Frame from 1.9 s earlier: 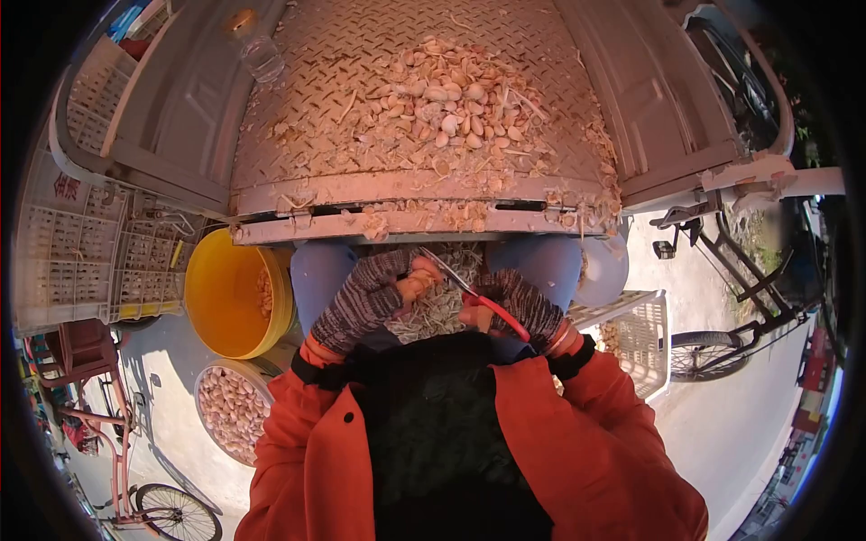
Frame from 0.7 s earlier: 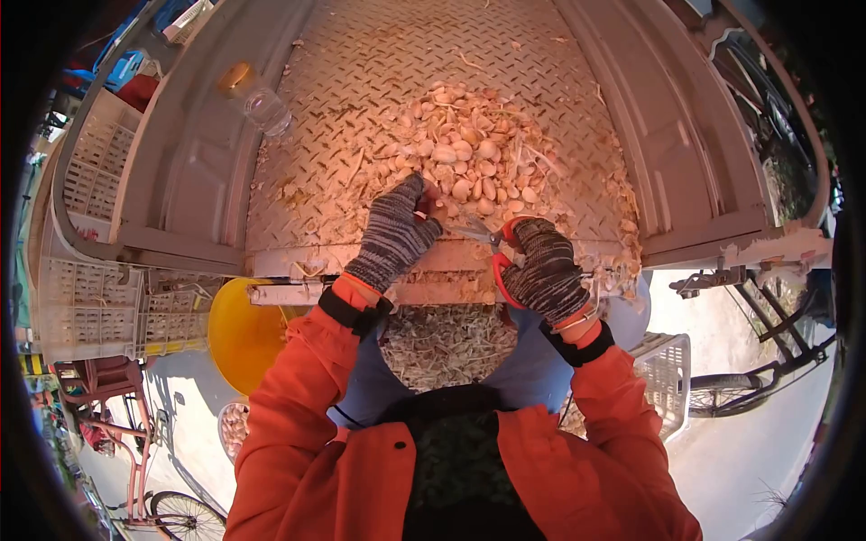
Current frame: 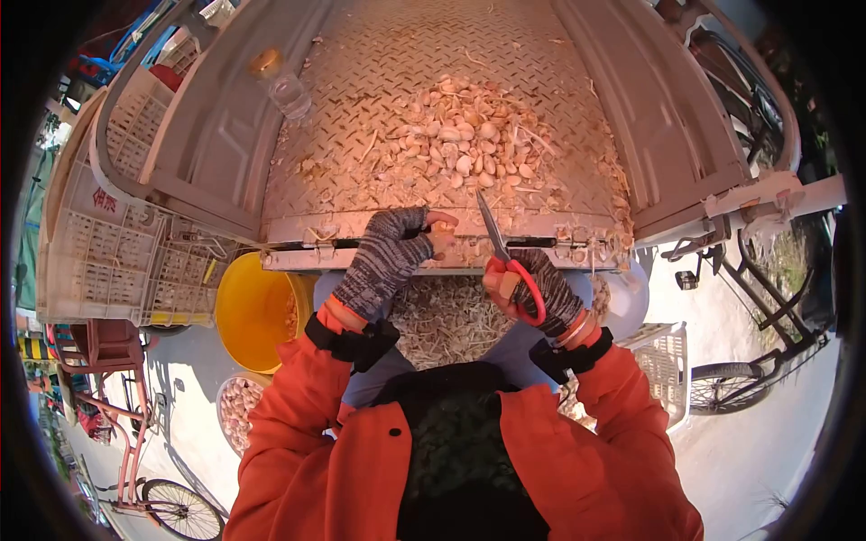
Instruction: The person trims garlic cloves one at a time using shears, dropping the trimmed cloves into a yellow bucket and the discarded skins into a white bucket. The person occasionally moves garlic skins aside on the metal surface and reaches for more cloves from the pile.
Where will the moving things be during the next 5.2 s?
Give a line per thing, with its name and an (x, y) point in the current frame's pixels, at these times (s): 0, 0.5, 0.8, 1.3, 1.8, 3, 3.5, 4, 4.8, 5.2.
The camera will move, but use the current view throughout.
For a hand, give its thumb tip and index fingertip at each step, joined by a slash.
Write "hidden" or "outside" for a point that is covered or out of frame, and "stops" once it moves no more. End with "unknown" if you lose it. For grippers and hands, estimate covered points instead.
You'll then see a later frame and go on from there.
red-handled shears: (506, 261) (466, 162) (410, 171) (445, 183) (503, 259) (530, 195) (478, 158) (409, 254) (405, 307) (407, 318)
garlic clove: hidden hidden (346, 189) (418, 202) (428, 257) hidden hidden hidden hidden hidden
small handful of garlic cloves: hidden hidden hidden hidden hidden hidden (417, 186) (397, 265) (359, 299) (354, 299)
left hand: (444, 241)/(445, 230) (418, 163)/(418, 153) (353, 191)/(350, 188) (408, 198)/(425, 190) (431, 252)/(434, 237) (462, 179)/(447, 159) (414, 183)/(423, 174) (394, 258)/(402, 245) (354, 297)/(364, 286) (347, 297)/(354, 281)
right hand: (497, 272)/(495, 270) (468, 169)/(474, 157) (418, 175)/(417, 159) (415, 194)/(416, 183) (502, 279)/(512, 246) (527, 202)/(532, 192) (481, 168)/(487, 158) (414, 257)/(415, 241) (412, 316)/(413, 291) (402, 329)/(408, 319)

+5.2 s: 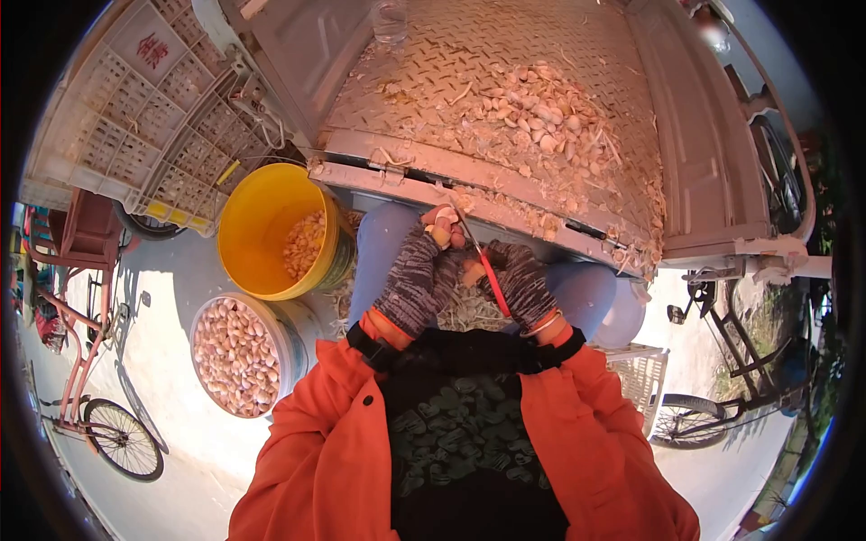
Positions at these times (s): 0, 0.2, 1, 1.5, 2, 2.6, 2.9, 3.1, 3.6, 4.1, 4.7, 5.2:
red-handled shears: (484, 262) (514, 247) (604, 163) (635, 176) (595, 151) (631, 155) (624, 189) (604, 233) (588, 276) (584, 157) (570, 134) (601, 184)
small handful of garlic cloves: (444, 227) (387, 213) hidden hidden hidden hidden hidden hidden hidden hidden hidden hidden
garlic clove: hidden hidden hidden hidden hidden (589, 158) (579, 199) (575, 211) (548, 241) hidden hidden hidden
garlic clove: hidden hidden hidden hidden hidden (617, 172) (607, 205) (599, 231) (580, 287) hidden hidden hidden
left hand: (441, 222)/(447, 210) (380, 205)/(381, 195) (582, 159)/(590, 147) (590, 156)/(594, 140) (578, 155)/(574, 144) (587, 149)/(589, 158) (583, 194)/(585, 190) (579, 207)/(584, 195) (553, 235)/(555, 231) (560, 136)/(552, 139) (553, 139)/(555, 139) (561, 146)/(567, 148)
right hand: (477, 272)/(484, 265) (501, 255)/(507, 248) (606, 170)/(614, 163) (636, 180)/(636, 175) (595, 157)/(600, 149) (613, 169)/(612, 154) (606, 206)/(610, 188) (601, 245)/(615, 225) (584, 273)/(583, 273) (586, 163)/(594, 157) (570, 140)/(579, 135) (605, 193)/(613, 172)

